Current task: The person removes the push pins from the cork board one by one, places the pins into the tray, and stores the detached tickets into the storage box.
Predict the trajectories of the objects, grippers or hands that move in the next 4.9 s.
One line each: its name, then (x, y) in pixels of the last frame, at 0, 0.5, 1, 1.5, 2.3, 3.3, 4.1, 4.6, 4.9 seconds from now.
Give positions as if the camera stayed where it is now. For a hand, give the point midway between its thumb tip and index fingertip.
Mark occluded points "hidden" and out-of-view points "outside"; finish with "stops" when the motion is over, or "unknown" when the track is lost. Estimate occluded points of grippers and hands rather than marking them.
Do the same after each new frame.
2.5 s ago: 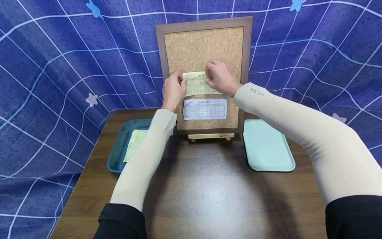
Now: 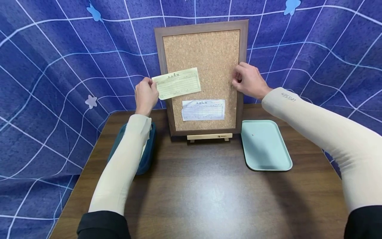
yellow paper ticket: (177, 84) (172, 84) (166, 84) (159, 86) (150, 90) (132, 109) (129, 127) (131, 133) (131, 134)
small clear push pin: (232, 81) (239, 82) (247, 83) (254, 89) (260, 97) (260, 105) (259, 114) (258, 122) (256, 123)
left hand: (150, 83) (145, 83) (138, 84) (131, 85) (121, 90) (105, 108) (103, 124) (105, 132) (108, 137)
right hand: (232, 78) (239, 79) (246, 81) (253, 88) (259, 96) (259, 104) (258, 113) (256, 121) (254, 122)

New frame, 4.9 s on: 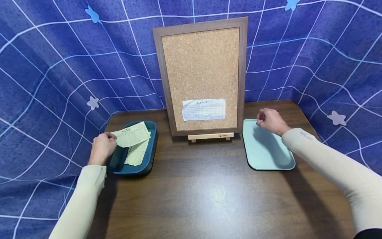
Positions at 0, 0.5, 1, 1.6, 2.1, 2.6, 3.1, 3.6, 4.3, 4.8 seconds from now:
yellow paper ticket: (132, 135) (134, 144) (140, 142) (142, 140) (139, 144) stops
small clear push pin: (257, 122) (255, 126) (254, 130) (254, 132) stops
left hand: (109, 138) (118, 143) (124, 148) (125, 148) (124, 145) (127, 141) (133, 138) (140, 132) (162, 118) (170, 111)
right hand: (255, 121) (254, 126) (252, 130) (252, 133) (252, 133) (254, 130) (249, 122) (243, 115) (232, 110) (224, 105)

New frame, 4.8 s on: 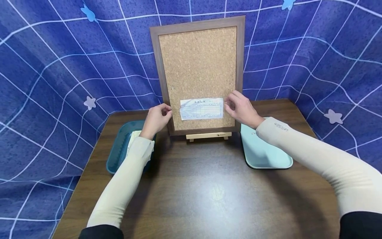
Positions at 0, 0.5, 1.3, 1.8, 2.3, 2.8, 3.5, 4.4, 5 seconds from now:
left hand: (167, 111) (171, 106) (177, 106) stops
right hand: (222, 104) (214, 103) (203, 103) (198, 103) stops

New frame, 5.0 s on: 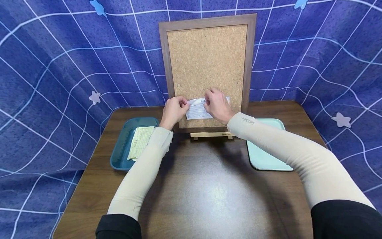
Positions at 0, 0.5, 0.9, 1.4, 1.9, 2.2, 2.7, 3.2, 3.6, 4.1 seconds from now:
white paper ticket: (204, 109) (203, 108) (199, 107) (191, 105) (185, 105) (180, 105) (169, 109) (161, 112) (154, 113) (148, 117)
small clear push pin: (205, 100) (207, 101) (211, 103) (216, 104) (224, 105) (228, 104) (235, 104) (241, 104) (246, 106) (249, 108)
left hand: (183, 105) (180, 104) (175, 102) (165, 101) (158, 99) (153, 100) (142, 103) (133, 106) (126, 108) (120, 109)
right hand: (203, 102) (204, 104) (208, 105) (215, 106) (223, 105) (226, 104) (233, 104) (240, 104) (244, 105) (248, 108)

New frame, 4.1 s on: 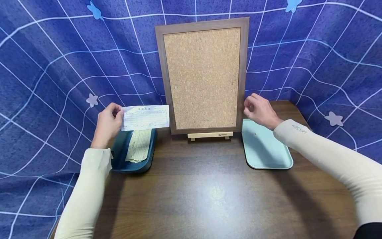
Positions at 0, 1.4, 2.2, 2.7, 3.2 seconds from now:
white paper ticket: (145, 118) (126, 134) (129, 143) (135, 145) (138, 149)
small clear push pin: (244, 108) (249, 119) (249, 123) (251, 126) (252, 129)
left hand: (117, 111) (105, 117) (124, 123) (132, 126) (135, 128)
right hand: (243, 108) (247, 119) (247, 124) (249, 126) (250, 129)

